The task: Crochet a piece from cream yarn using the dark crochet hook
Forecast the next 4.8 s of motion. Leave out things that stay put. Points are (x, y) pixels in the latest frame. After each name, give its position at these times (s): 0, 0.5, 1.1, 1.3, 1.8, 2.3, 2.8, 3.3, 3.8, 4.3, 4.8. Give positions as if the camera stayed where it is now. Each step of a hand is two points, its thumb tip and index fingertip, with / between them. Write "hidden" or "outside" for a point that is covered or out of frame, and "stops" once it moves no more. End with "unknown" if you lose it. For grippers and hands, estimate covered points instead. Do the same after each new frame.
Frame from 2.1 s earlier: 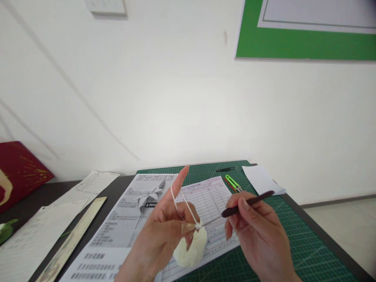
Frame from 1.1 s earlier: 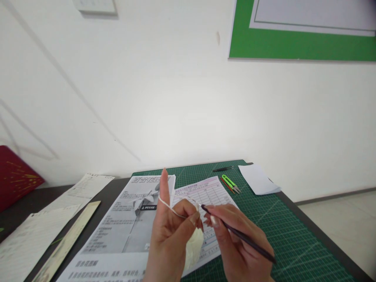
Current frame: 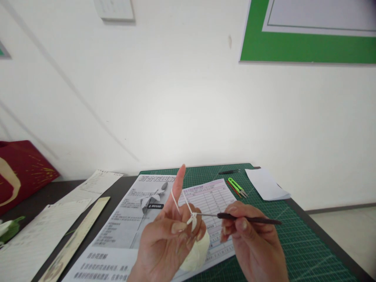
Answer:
dark-handled crochet hook: (238, 218) (242, 219) (236, 215) (233, 213) (230, 211) (226, 210) (228, 208) (237, 235) (233, 211) (234, 210) (240, 217)
cream crocheted yarn strip: (193, 222) (195, 226) (194, 221) (197, 221) (196, 228) (206, 233) (210, 229) (208, 226) (207, 229) (205, 231) (203, 243)
left hand: (184, 229)/(185, 170) (186, 230)/(186, 170) (200, 221)/(194, 182) (196, 211)/(194, 184) (199, 209)/(190, 181) (206, 208)/(171, 171) (209, 205)/(170, 174) (205, 208)/(184, 178) (204, 207)/(175, 173) (201, 209)/(168, 172) (199, 214)/(172, 172)
right hand: (241, 223)/(237, 215) (245, 222)/(240, 219) (239, 217)/(234, 212) (237, 214)/(233, 210) (233, 210)/(227, 206) (223, 207)/(220, 203) (224, 204)/(222, 203) (220, 231)/(216, 223) (231, 213)/(231, 207) (238, 214)/(238, 209) (239, 221)/(238, 221)

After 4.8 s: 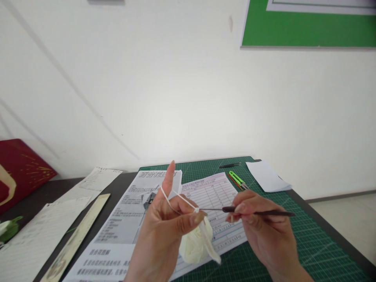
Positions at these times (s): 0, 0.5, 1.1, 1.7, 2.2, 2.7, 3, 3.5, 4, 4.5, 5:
dark-handled crochet hook: (246, 211) (252, 217) (252, 214) (247, 209) (231, 200) (231, 198) (231, 200) (229, 200) (227, 200) (229, 199) (230, 198)
cream crocheted yarn strip: (207, 239) (203, 249) (202, 245) (206, 253) (217, 232) (220, 235) (216, 232) (213, 229) (219, 231) (218, 228) (218, 237)
left hand: (201, 209)/(171, 167) (203, 219)/(185, 171) (207, 217)/(176, 166) (209, 227)/(194, 172) (216, 207)/(205, 176) (224, 213)/(217, 196) (216, 209)/(210, 187) (215, 210)/(214, 189) (217, 208)/(211, 183) (215, 206)/(203, 174) (214, 210)/(199, 172)
right hand: (244, 215)/(244, 215) (251, 222)/(246, 224) (252, 220)/(249, 219) (251, 207)/(247, 208) (236, 195)/(230, 194) (234, 192)/(228, 193) (233, 192)/(227, 197) (230, 192)/(225, 198) (230, 193)/(225, 195) (233, 190)/(226, 194) (235, 189)/(229, 192)

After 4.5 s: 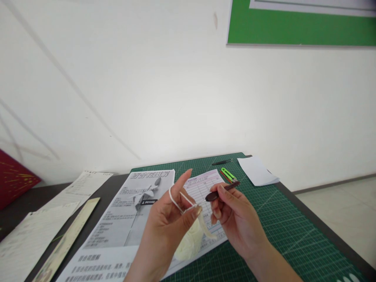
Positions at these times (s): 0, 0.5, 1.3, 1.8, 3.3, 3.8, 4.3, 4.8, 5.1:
dark-handled crochet hook: (215, 195) (216, 194) (215, 194) (215, 194) (209, 196) (209, 199) (214, 200) (213, 205) (211, 211)
cream crocheted yarn strip: (203, 225) (203, 233) (201, 235) (196, 228) (211, 217) (208, 217) (212, 214) (210, 220) (211, 227)
left hand: (201, 203)/(190, 173) (199, 207)/(186, 170) (202, 208)/(193, 175) (196, 208)/(195, 184) (204, 202)/(198, 181) (198, 200)/(198, 180) (195, 208)/(195, 179) (197, 212)/(198, 181) (195, 221)/(194, 175)
right hand: (219, 186)/(213, 190) (221, 185)/(216, 189) (219, 184)/(215, 188) (219, 185)/(214, 190) (209, 196)/(206, 195) (206, 203)/(203, 196) (205, 207)/(208, 200) (204, 213)/(207, 206) (206, 218)/(210, 210)

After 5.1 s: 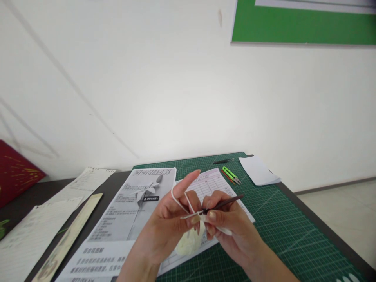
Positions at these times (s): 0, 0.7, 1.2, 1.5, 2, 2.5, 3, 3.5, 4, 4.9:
dark-handled crochet hook: (213, 208) (217, 205) (221, 201) (219, 200) (219, 194) (227, 201) (212, 200) (230, 193) (231, 200) (233, 206)
cream crocheted yarn strip: (213, 223) (218, 222) (215, 216) (205, 209) (206, 207) (205, 205) (203, 204) (202, 203) (207, 208) (208, 215)
left hand: (198, 217)/(197, 173) (172, 187)/(176, 201) (194, 205)/(202, 198) (205, 202)/(202, 202) (201, 201)/(197, 210) (193, 203)/(201, 211) (204, 196)/(199, 206) (195, 193)/(191, 205) (177, 181)/(176, 191) (166, 176)/(164, 182)
right hand: (209, 215)/(211, 207) (210, 214)/(214, 205) (210, 210)/(212, 203) (203, 210)/(207, 205) (213, 196)/(211, 195) (218, 198)/(214, 211) (201, 201)/(196, 205) (206, 196)/(204, 205) (208, 203)/(206, 213) (208, 212)/(206, 222)

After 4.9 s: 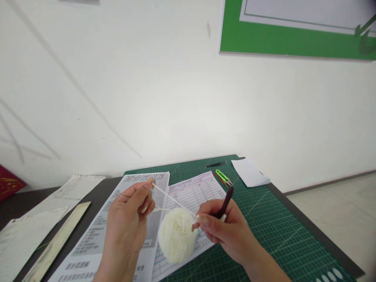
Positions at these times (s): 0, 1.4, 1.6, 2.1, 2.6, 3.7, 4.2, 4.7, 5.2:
dark-handled crochet hook: (222, 210) (213, 196) (211, 193) (206, 196) (240, 192) (232, 212) (237, 222) (240, 225) (238, 219)
cream crocheted yarn strip: (198, 219) (189, 205) (188, 204) (187, 200) (187, 209) (185, 222) stops
left hand: (156, 182)/(155, 188) (177, 208)/(180, 183) (201, 207)/(207, 186) (188, 203)/(197, 191) (189, 197)/(187, 210) (187, 207)/(187, 206) (188, 204)/(184, 207) (189, 204)/(186, 207) (190, 205)/(188, 207)
right hand: (198, 217)/(196, 227) (191, 203)/(188, 211) (189, 195)/(190, 206) (189, 203)/(186, 204) (244, 179)/(221, 191) (218, 210)/(218, 211) (222, 216)/(219, 218) (218, 216)/(215, 217) (218, 213)/(217, 217)

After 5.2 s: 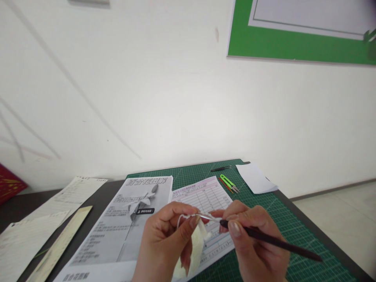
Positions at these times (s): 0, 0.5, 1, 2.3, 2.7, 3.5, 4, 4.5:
dark-handled crochet hook: (258, 235) (259, 234) (259, 234) (227, 214) (229, 211) (246, 215) (250, 223) (236, 237)
cream crocheted yarn strip: (199, 235) (199, 234) (200, 234) (202, 221) (205, 224) (205, 225) (205, 225) (202, 225)
right hand: (234, 226)/(234, 232) (233, 224)/(234, 228) (231, 223)/(234, 228) (221, 214)/(216, 209) (227, 207)/(221, 209) (243, 212)/(231, 218) (244, 221)/(232, 223) (211, 230)/(206, 222)

